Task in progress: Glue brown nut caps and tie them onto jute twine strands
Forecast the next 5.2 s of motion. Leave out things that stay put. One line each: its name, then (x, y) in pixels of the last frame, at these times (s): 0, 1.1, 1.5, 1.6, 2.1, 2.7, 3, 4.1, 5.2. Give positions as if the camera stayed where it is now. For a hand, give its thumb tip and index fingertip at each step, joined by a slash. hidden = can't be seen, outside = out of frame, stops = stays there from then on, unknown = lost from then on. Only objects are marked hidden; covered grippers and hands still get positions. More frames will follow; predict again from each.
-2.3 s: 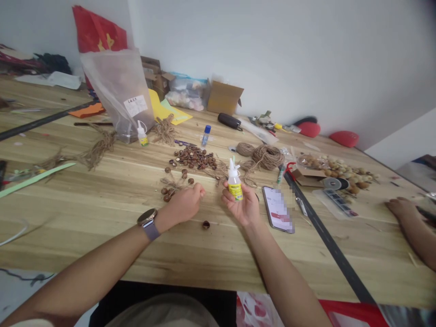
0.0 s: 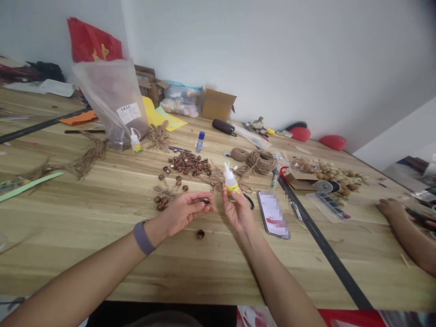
white glue bottle with yellow label: (231, 182) (228, 197) (236, 191) (233, 189) (221, 187) (237, 187) (235, 188) (239, 189) (235, 192)
brown nut cap: (206, 201) (207, 204) (203, 197) (203, 197) (200, 192) (205, 198) (208, 201) (210, 206) (211, 207)
left hand: (209, 205)/(211, 196) (210, 211)/(209, 202) (205, 200)/(204, 194) (204, 199)/(202, 193) (202, 196)/(202, 188) (205, 200)/(208, 193) (208, 203)/(210, 198) (209, 206)/(212, 201) (210, 207)/(213, 204)
right hand: (229, 192)/(232, 184) (209, 203)/(218, 196) (216, 198)/(223, 194) (215, 196)/(222, 194) (227, 190)/(225, 187) (253, 182)/(240, 178) (243, 183)/(235, 182) (239, 187)/(237, 183) (233, 192)/(232, 187)

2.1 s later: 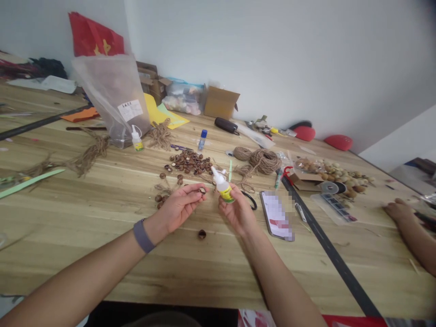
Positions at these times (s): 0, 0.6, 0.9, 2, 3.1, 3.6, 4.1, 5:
white glue bottle with yellow label: (223, 187) (240, 186) (238, 188) (242, 189) (239, 193) stops
brown nut cap: (202, 192) (207, 198) (210, 201) (212, 206) stops
left hand: (204, 195)/(204, 187) (207, 200)/(210, 192) (210, 203)/(212, 198) (211, 206)/(214, 201) stops
right hand: (230, 190)/(228, 187) (258, 183)/(244, 178) (247, 183)/(238, 182) (243, 187)/(240, 183) (236, 192)/(235, 187) (235, 194)/(234, 188) stops

